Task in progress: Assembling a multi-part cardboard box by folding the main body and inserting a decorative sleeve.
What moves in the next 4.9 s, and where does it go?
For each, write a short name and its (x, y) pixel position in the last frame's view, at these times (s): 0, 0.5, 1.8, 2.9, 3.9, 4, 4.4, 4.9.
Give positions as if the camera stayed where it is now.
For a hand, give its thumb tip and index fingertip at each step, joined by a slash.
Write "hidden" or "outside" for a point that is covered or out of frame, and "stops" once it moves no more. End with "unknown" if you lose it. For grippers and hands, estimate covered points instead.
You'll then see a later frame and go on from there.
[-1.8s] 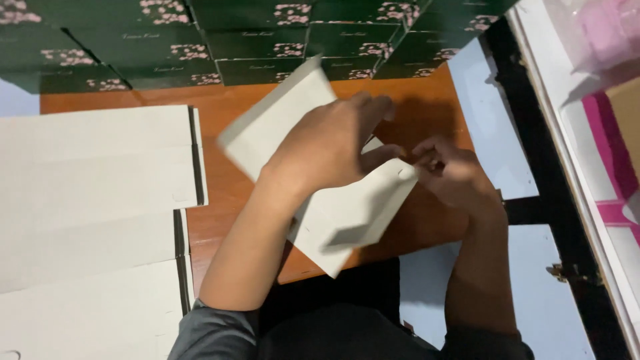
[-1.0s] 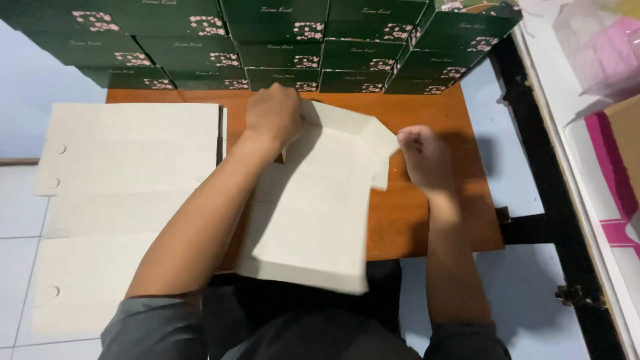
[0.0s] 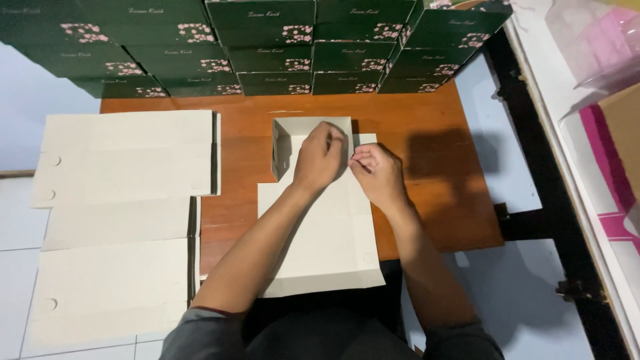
green and white folding cardboard box: (320, 200) (321, 200) (320, 197) (316, 188) (318, 199) (318, 199) (319, 199) (317, 193)
left hand: (336, 135)/(340, 139) (354, 147)/(342, 141) (356, 148)/(346, 124) (345, 139)/(352, 131) (278, 220)/(272, 191) (280, 219)/(276, 190) (284, 211)/(279, 185) (285, 190)/(262, 171)
right hand: (353, 164)/(356, 151) (387, 152)/(386, 144) (356, 131)/(364, 121) (372, 121)/(371, 123) (361, 216)/(356, 188) (360, 223)/(354, 189) (358, 216)/(353, 185) (363, 193)/(367, 171)

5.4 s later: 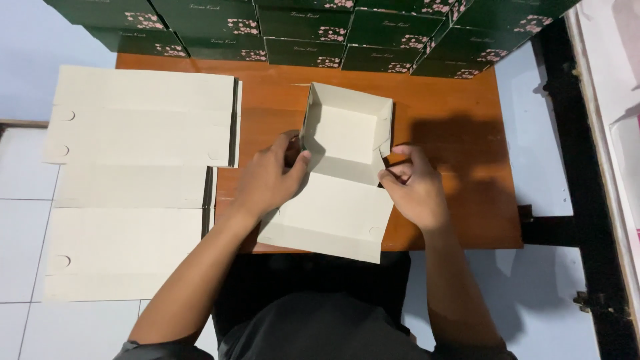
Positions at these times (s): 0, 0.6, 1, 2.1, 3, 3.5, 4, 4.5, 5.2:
green and white folding cardboard box: (337, 172) (337, 171) (336, 171) (340, 156) (342, 157) (339, 156) (336, 155) stops
left hand: (310, 153)/(295, 137) (294, 155)/(291, 129) (291, 156)/(288, 132) (308, 138)/(308, 112) (309, 148)/(301, 137) (309, 138)/(301, 125) stops
right hand: (385, 175)/(395, 154) (385, 172)/(393, 151) (385, 175)/(393, 155) (388, 156)/(396, 132) (385, 154)/(391, 127) (386, 152)/(391, 128) (377, 156)/(387, 127) (369, 162)/(386, 128) (377, 159)/(387, 127)

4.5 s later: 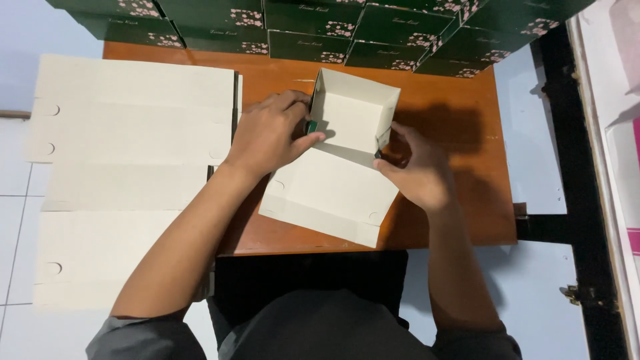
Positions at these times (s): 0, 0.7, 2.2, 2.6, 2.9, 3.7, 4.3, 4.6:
green and white folding cardboard box: (338, 156) (339, 155) (363, 163) (362, 165) (361, 155) (351, 151) (343, 149) (344, 155)
left hand: (320, 134)/(305, 122) (320, 134)/(306, 121) (338, 161)/(318, 147) (334, 169)/(309, 155) (336, 150)/(309, 136) (322, 110)/(310, 84) (300, 123)/(304, 83) (376, 147)/(370, 124)
right hand: (377, 162)/(393, 127) (386, 159)/(395, 126) (403, 151)/(393, 111) (398, 162)/(392, 114) (397, 146)/(394, 113) (390, 128)/(390, 123) (391, 138)/(388, 130) (391, 140)/(387, 131)

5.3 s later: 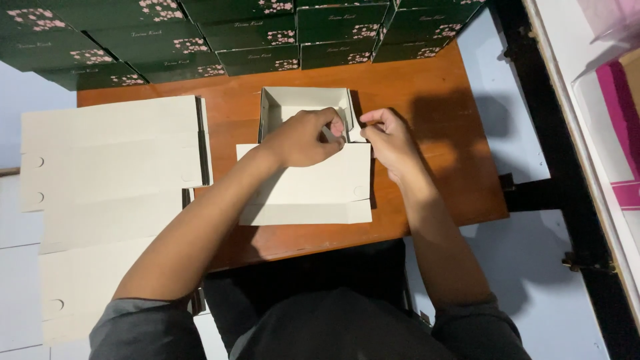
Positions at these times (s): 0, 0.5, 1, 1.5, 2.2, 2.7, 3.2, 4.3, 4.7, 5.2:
green and white folding cardboard box: (307, 155) (307, 155) (306, 156) (307, 155) (307, 152) (334, 183) (347, 159) (327, 137) stops
left hand: (339, 143)/(338, 134) (338, 133)/(338, 134) (344, 138)/(340, 135) (342, 133)/(340, 133) (335, 133)/(335, 130) (305, 117)/(310, 90) (309, 137)/(301, 127) (352, 167)/(356, 166) stops
right hand: (365, 131)/(365, 119) (351, 132)/(359, 117) (346, 129)/(358, 118) (351, 136)/(355, 123) (356, 128)/(356, 121) (336, 122)/(317, 117) (376, 114)/(374, 106) (370, 166)/(376, 157) (369, 167)/(367, 157) (362, 167)/(362, 160)

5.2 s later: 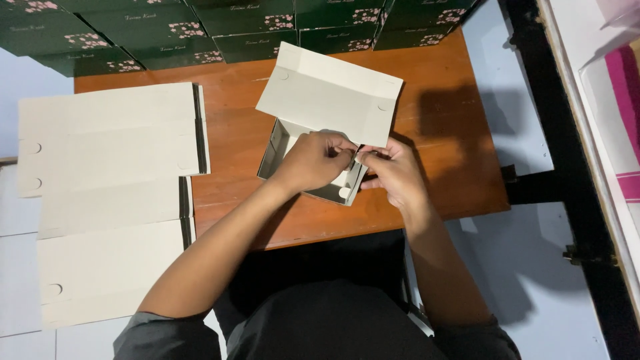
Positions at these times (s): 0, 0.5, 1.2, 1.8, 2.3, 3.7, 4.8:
green and white folding cardboard box: (327, 126) (325, 125) (326, 126) (321, 126) (310, 105) (295, 72) (283, 63)
left hand: (349, 155)/(357, 154) (348, 159)/(355, 152) (347, 165)/(348, 169) (261, 91)/(245, 77) (250, 67)/(251, 72) outside (315, 36)/(316, 28)
right hand: (359, 158)/(360, 151) (369, 156)/(370, 148) (358, 159)/(365, 145) (398, 133)/(386, 129) (369, 69)/(378, 47) (352, 33)/(350, 22) (333, 27)/outside

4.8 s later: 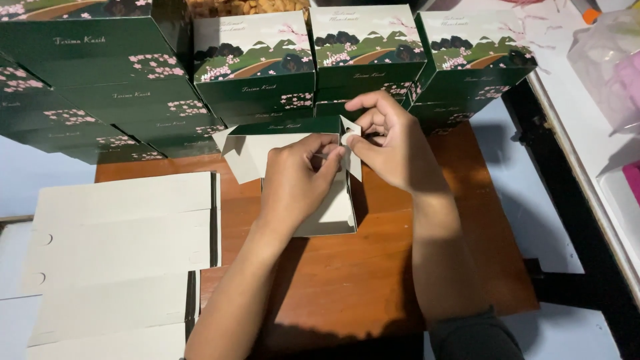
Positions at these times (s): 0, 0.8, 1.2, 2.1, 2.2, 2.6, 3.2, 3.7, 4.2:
green and white folding cardboard box: (305, 172) (304, 175) (303, 173) (307, 176) (306, 176) (305, 181) (339, 153) (329, 157) (329, 155)
left hand: (338, 151)/(339, 142) (331, 151)/(338, 144) (329, 151)/(328, 146) (344, 143)/(345, 136) (341, 140)/(347, 134) (344, 146)/(344, 159) (266, 157)/(258, 154) (281, 133)/(281, 133) (280, 135)/(283, 135)
right hand: (355, 140)/(350, 106) (350, 144)/(353, 131) (360, 145)/(355, 129) (347, 160)/(356, 122) (347, 158)/(354, 119) (354, 152)/(356, 122) (396, 126)/(400, 98) (315, 159)/(321, 152) (320, 147)/(322, 147)

